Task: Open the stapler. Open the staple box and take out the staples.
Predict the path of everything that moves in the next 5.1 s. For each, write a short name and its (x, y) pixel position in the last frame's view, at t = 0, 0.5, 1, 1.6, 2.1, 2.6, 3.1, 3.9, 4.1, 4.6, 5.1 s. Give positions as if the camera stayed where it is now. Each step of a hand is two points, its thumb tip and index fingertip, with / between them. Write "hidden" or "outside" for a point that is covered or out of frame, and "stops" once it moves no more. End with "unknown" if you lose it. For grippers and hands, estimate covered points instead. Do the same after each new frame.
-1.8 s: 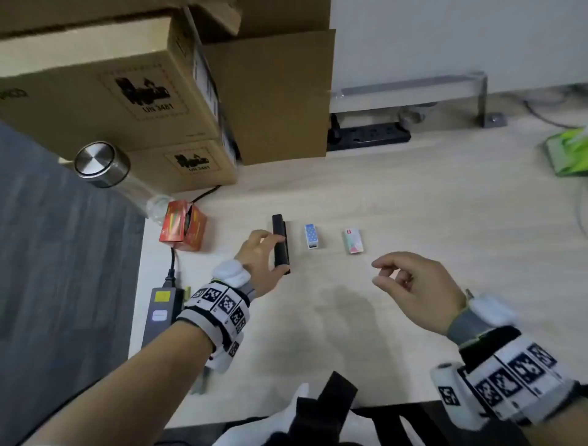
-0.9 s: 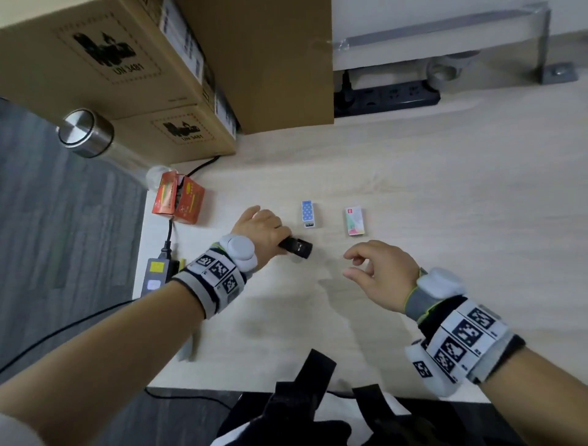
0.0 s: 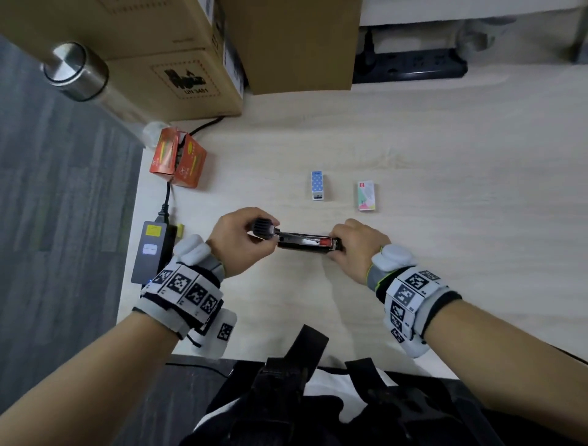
black stapler: (296, 239) (285, 238) (292, 238) (291, 228) stops
white and green staple box sleeve: (367, 195) (367, 195) (367, 195) (370, 203) (361, 241) (336, 254) (323, 257) (297, 256) (290, 256) hidden hidden
inner tray of staples: hidden hidden hidden hidden hidden hidden (344, 261) (327, 259) (327, 258) (320, 261) (325, 268)
left hand: (273, 237)/(278, 225) (237, 236)/(240, 225) (286, 252)/(288, 229) (292, 235)/(297, 215) (344, 242)/(350, 237) (323, 246)/(319, 237) (313, 250)/(304, 255) (297, 266)/(299, 247) (292, 272)/(293, 244) (313, 271)/(313, 254) (312, 268)/(319, 250)
right hand: (329, 252)/(333, 243) (337, 253)/(339, 242) (354, 227)/(361, 210) (362, 216)/(373, 190) (342, 259)/(366, 236) (336, 269)/(341, 251) (320, 273)/(324, 249) (330, 272)/(336, 251) (330, 272)/(337, 252) (321, 277)/(329, 257) (328, 289)/(335, 281)

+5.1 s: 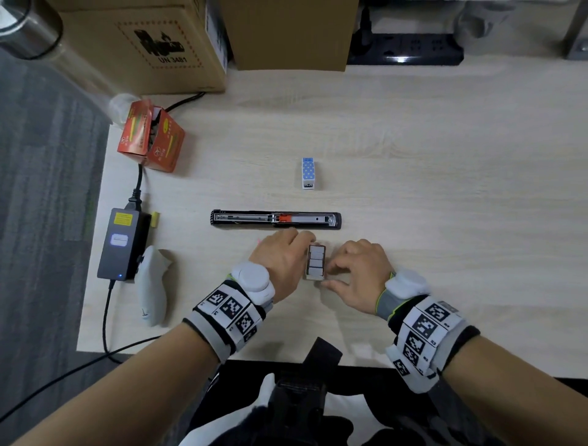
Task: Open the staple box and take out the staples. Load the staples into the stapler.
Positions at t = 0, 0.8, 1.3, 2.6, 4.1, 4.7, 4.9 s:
inner tray of staples: (316, 261) (312, 254) (306, 255) (305, 255) (311, 253) stops
left hand: (302, 261)/(310, 242) (311, 268)/(305, 234) (304, 268)/(299, 244) (307, 270)/(300, 244) (283, 222)/(284, 211) stops
right hand: (319, 283)/(326, 275) (325, 261)/(325, 253) (312, 266)/(311, 254) (310, 254)/(313, 255) (302, 223)/(304, 216) (303, 224)/(306, 217) (301, 229)/(304, 214)

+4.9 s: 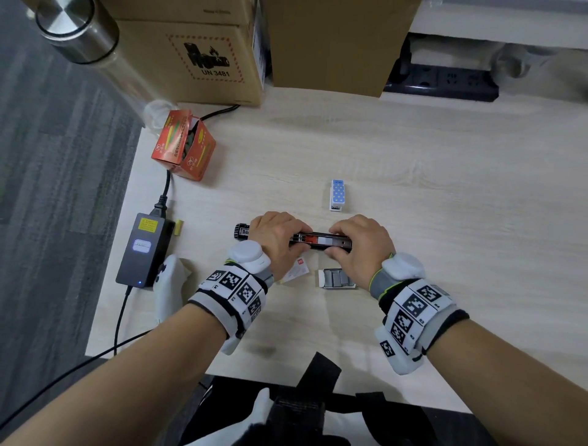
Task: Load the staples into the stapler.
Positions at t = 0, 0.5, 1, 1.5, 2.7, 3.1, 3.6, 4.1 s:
left hand: (308, 242)/(309, 231) (314, 253)/(314, 230) (330, 284)/(327, 273) (331, 281)/(328, 277) (317, 248)/(319, 230) (318, 249)/(322, 232) (311, 243)/(310, 232) (306, 280)/(307, 262)
right hand: (326, 252)/(331, 237) (346, 257)/(344, 247) (353, 275)/(352, 269) (357, 276)/(356, 269) (349, 249)/(349, 245) (349, 251)/(352, 240) (355, 254)/(357, 252) (358, 278)/(357, 275)

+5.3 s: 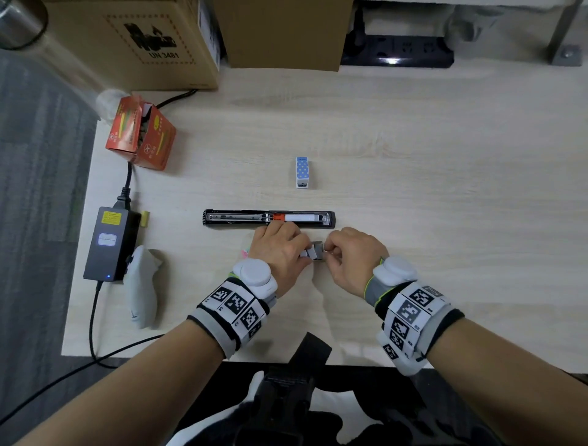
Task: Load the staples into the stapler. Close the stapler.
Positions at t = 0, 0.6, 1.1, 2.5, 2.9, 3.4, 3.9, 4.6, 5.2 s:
black stapler: (269, 218) (269, 218) (269, 218) (275, 217) (273, 217) (273, 219) (292, 213) (328, 218) (296, 213)
left hand: (308, 261)/(304, 249) (311, 260)/(303, 247) (309, 262)/(303, 245) (295, 221)/(301, 211) (294, 220)/(301, 212) (232, 231)/(228, 205) (272, 218)/(268, 194) (327, 223)/(327, 209) (301, 218)/(314, 209)
right hand: (327, 258)/(327, 254) (316, 256)/(309, 250) (317, 259)/(319, 258) (324, 221)/(325, 214) (322, 226)/(326, 213) (325, 231)/(325, 216) (325, 229)/(328, 213) (343, 231)/(340, 214) (341, 224)/(338, 205)

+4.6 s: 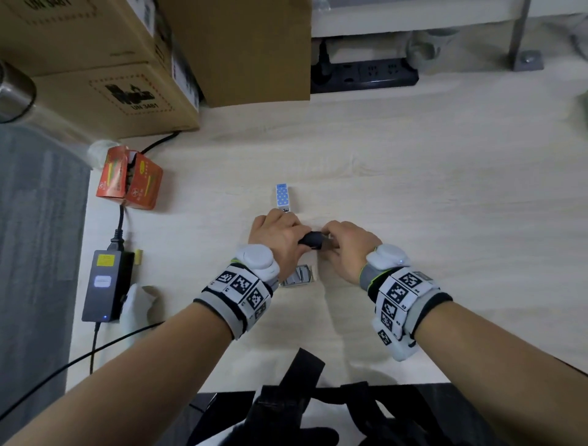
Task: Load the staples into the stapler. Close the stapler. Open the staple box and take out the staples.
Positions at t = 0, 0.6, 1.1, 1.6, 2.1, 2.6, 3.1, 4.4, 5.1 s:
black stapler: (311, 240) (278, 239) (233, 198) (229, 192) stops
small blue dotted stapler: (283, 197) (283, 197) (283, 197) (283, 197) (289, 225) (270, 237) (266, 242) (263, 240) (281, 237)
short silver staple strip: (266, 269) (266, 269) (266, 269) (266, 269) (266, 269) (266, 269) (266, 269) (283, 246) (294, 238)
left hand: (310, 246)/(309, 232) (284, 243)/(296, 233) (214, 211)/(231, 214) (261, 209)/(292, 185) (288, 228)/(289, 220) (272, 243)/(270, 236) (254, 252)/(252, 244) (261, 246)/(260, 234) (274, 243)/(272, 233)
right hand: (326, 251)/(323, 235) (323, 245)/(320, 227) (311, 252)/(314, 230) (311, 242)/(315, 226) (303, 238)/(307, 221) (283, 244)/(279, 236) (288, 246)/(290, 230) (278, 252)/(283, 247) (310, 229)/(306, 222)

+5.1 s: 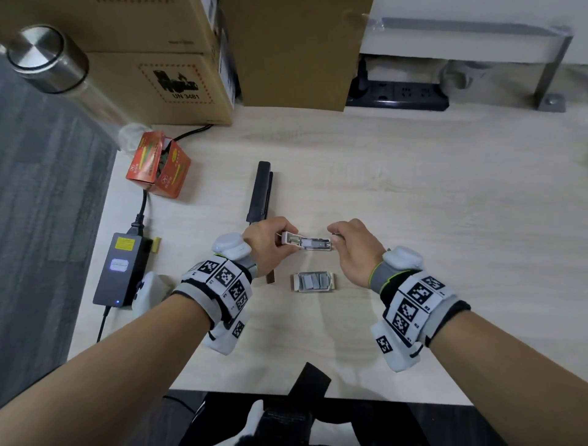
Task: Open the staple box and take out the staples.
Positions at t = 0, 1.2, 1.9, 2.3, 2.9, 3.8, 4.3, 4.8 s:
right hand: (335, 237)/(330, 230) (313, 248)/(313, 236) (321, 248)/(321, 246) (317, 247)/(319, 243) (320, 233)/(321, 231) (330, 234)/(325, 237) (333, 234)/(329, 237) (334, 233)/(332, 235)

